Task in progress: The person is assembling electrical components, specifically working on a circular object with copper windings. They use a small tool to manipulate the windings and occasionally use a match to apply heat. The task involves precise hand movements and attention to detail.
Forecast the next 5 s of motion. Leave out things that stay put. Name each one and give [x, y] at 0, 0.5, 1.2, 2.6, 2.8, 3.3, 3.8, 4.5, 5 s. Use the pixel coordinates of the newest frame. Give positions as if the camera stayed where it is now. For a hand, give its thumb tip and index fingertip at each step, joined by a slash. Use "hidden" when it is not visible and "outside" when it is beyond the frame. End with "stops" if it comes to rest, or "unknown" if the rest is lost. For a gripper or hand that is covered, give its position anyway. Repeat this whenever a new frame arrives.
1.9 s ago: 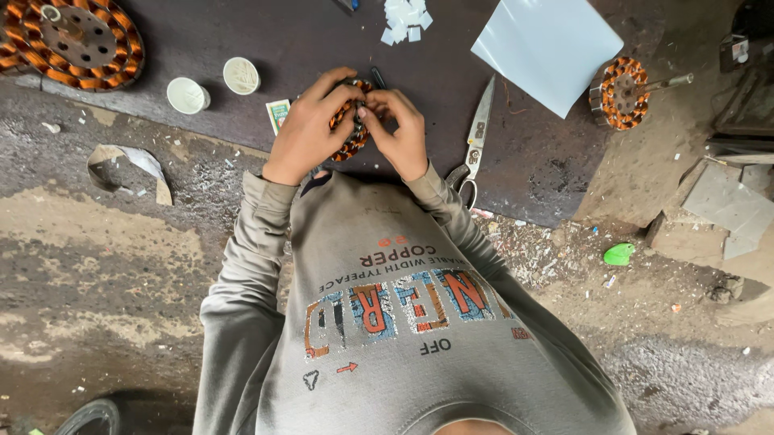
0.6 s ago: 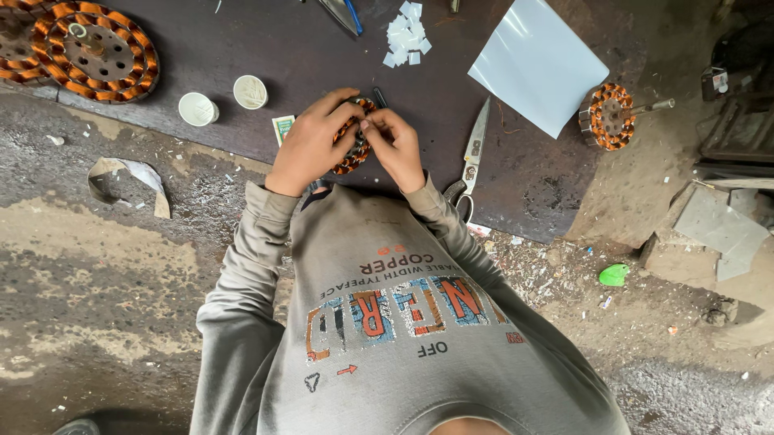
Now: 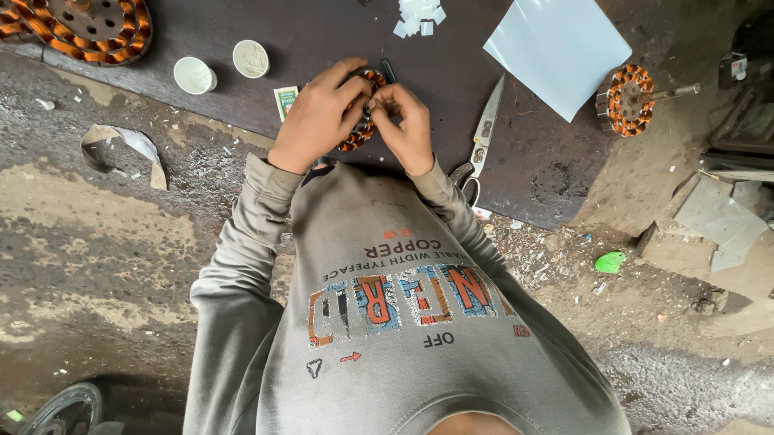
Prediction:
right hand: [375, 104]/[378, 104] [378, 102]/[381, 100] [386, 123]/[389, 119] [374, 101]/[378, 99] [379, 104]/[383, 104] [384, 100]/[386, 100] [381, 110]/[385, 107] [380, 110]/[383, 106] [378, 106]/[383, 97]

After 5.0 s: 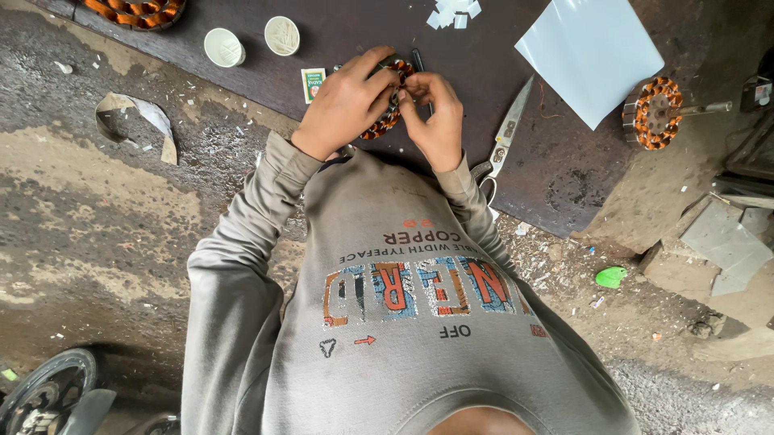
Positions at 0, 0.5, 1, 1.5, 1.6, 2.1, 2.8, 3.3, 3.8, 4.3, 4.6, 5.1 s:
copper-wound stator with shaft: [386, 98] [387, 97] [387, 97] [387, 96] [386, 96] [387, 97] [380, 89] [382, 76] [383, 75] [382, 75] [386, 83] [381, 81]
black-handled screwdriver: [418, 62] [418, 62] [418, 62] [418, 62] [418, 62] [418, 62] [418, 62] [418, 62] [418, 62] [428, 54] [461, 61] [422, 33]
left hand: [389, 94]/[390, 78] [391, 91]/[393, 75] [394, 91]/[391, 78] [392, 90]/[389, 78] [391, 91]/[388, 79] [391, 92]/[390, 81] [378, 113]/[377, 105] [371, 94]/[360, 78] [367, 88]/[358, 78] [368, 92]/[354, 67] stops
right hand: [402, 92]/[409, 84] [402, 91]/[406, 88] [405, 89]/[408, 87] [401, 90]/[404, 89] [401, 90]/[404, 90] [404, 98]/[404, 98] [385, 94]/[378, 96] [395, 75]/[396, 70] [393, 78]/[393, 77] [435, 69]/[449, 69] [459, 51]/[464, 51] [437, 13]/outside

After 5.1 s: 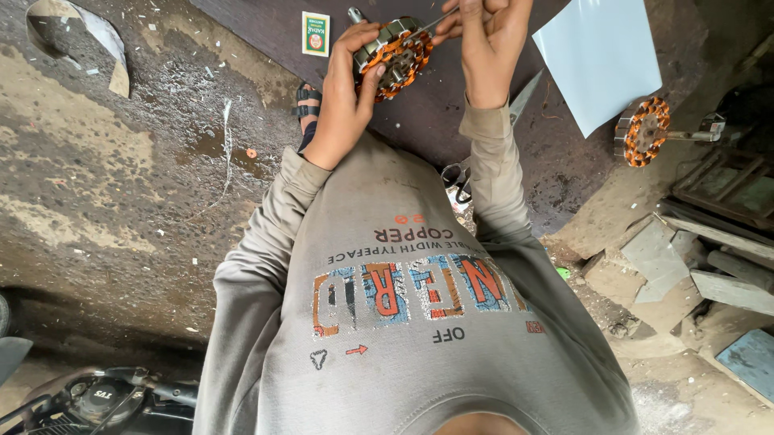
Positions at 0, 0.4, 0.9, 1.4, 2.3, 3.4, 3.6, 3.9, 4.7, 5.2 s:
copper-wound stator with shaft: [394, 58] [393, 56] [389, 58] [394, 59] [393, 57] [391, 53] [389, 54] [382, 57] [372, 64] [370, 57]
black-handled screwdriver: [450, 13] [436, 19] [449, 22] [423, 23] hidden [426, 61] [421, 60] [409, 67] [394, 77] [384, 75]
left hand: [380, 67]/[372, 37] [378, 66]/[375, 25] [376, 66]/[378, 24] [378, 66]/[381, 24] [380, 69]/[387, 30] [378, 63]/[378, 18] [373, 64]/[373, 18] [366, 69]/[368, 25] [353, 72]/[359, 31] [350, 69]/[357, 27]
right hand: outside outside/[430, 1] [436, 15]/[451, 5] outside/[417, 5] outside/[409, 2] [407, 55]/[410, 59] [392, 57]/[394, 57] [386, 65]/[386, 64] [380, 73]/[386, 77] [373, 71]/[378, 72]

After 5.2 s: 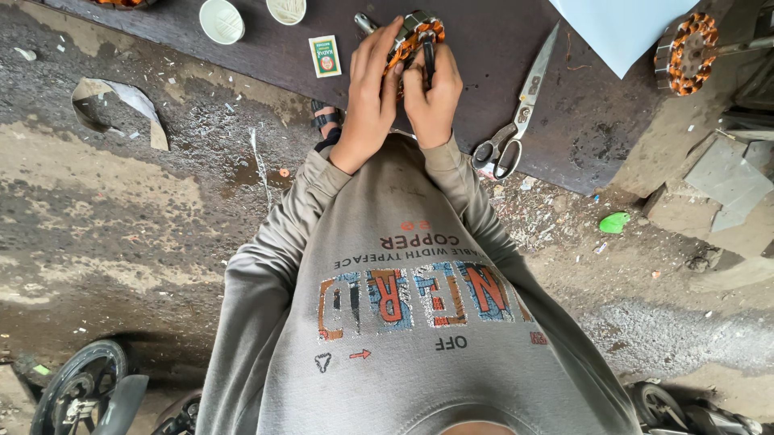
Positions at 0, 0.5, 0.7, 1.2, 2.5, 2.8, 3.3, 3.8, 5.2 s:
copper-wound stator with shaft: [411, 48] [408, 51] [408, 49] [397, 45] [376, 26] [381, 29] [379, 29] [377, 23] [372, 30]
black-handled screwdriver: [429, 63] [479, 62] [499, 28] [525, 38] stops
left hand: [394, 66]/[395, 22] [395, 62]/[394, 17] [392, 60]/[393, 13] [382, 60]/[386, 8] [372, 25]/[393, 12] [377, 28]/[393, 10] [374, 28]/[395, 12] [373, 20]/[381, 10] [370, 23]/[382, 17]
right hand: [416, 60]/[421, 60] [462, 55]/[470, 55] [466, 46]/[480, 36] [398, 61]/[407, 54] [378, 45]/[385, 48] [377, 40]/[398, 26] [388, 30]/[388, 34] [396, 28]/[395, 34] [385, 43]/[390, 42]

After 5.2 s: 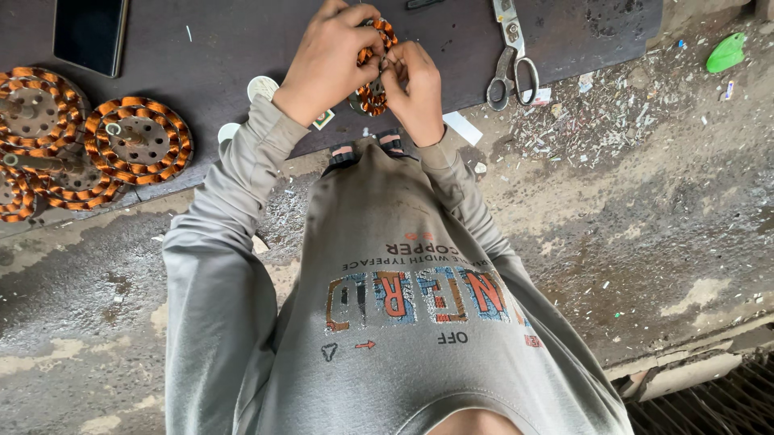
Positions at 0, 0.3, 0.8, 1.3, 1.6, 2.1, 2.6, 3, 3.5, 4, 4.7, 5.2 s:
large metal scissors: [513, 36] [513, 36] [513, 36] [513, 36] [513, 36] [513, 36] [513, 36] [513, 36] [513, 36] [513, 36] [507, 30] [504, 62]
right hand: [388, 68]/[391, 65] [387, 64]/[390, 60] [385, 65]/[388, 62] [386, 66]/[389, 63] [385, 69]/[387, 66] [385, 64]/[388, 62] [384, 65]/[388, 62] [392, 61]/[393, 58] [386, 66]/[389, 63] [388, 66]/[390, 64] [483, 73]/[506, 50] [474, 116]/[492, 112]

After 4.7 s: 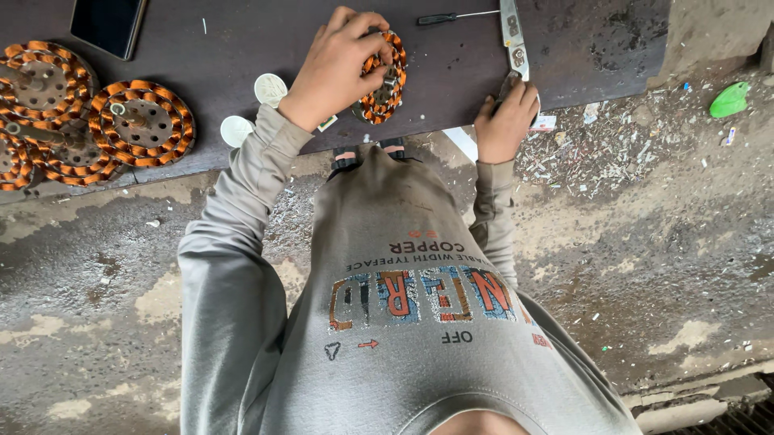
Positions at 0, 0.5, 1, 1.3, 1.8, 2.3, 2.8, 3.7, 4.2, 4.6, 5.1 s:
copper-wound stator with shaft: [380, 76] [383, 81] [375, 88] [374, 90] [372, 88] [371, 88] [371, 89] [380, 71] [414, 86] [423, 74] [447, 74]
large metal scissors: [518, 57] [513, 87] [460, 141] [414, 156] [375, 149] [371, 141] [374, 141] [463, 122] [554, 61] [565, 55] [565, 55]
left hand: [382, 72]/[380, 61] [380, 80]/[378, 69] [367, 78]/[365, 69] [368, 77]/[366, 69] [363, 76]/[362, 64] [365, 74]/[362, 65] [366, 76]/[363, 65] [365, 61]/[346, 23] [396, 96]/[391, 73] [407, 82]/[384, 56] [402, 116]/[387, 80]
right hand: [491, 96]/[515, 76] [479, 136]/[498, 134] [444, 190]/[447, 189] [387, 217]/[390, 211] [364, 222]/[378, 215] [360, 210]/[371, 209] [363, 211]/[373, 213] [449, 161]/[450, 179] [511, 111]/[528, 109] [530, 31]/[537, 8] [475, 100]/[478, 94]

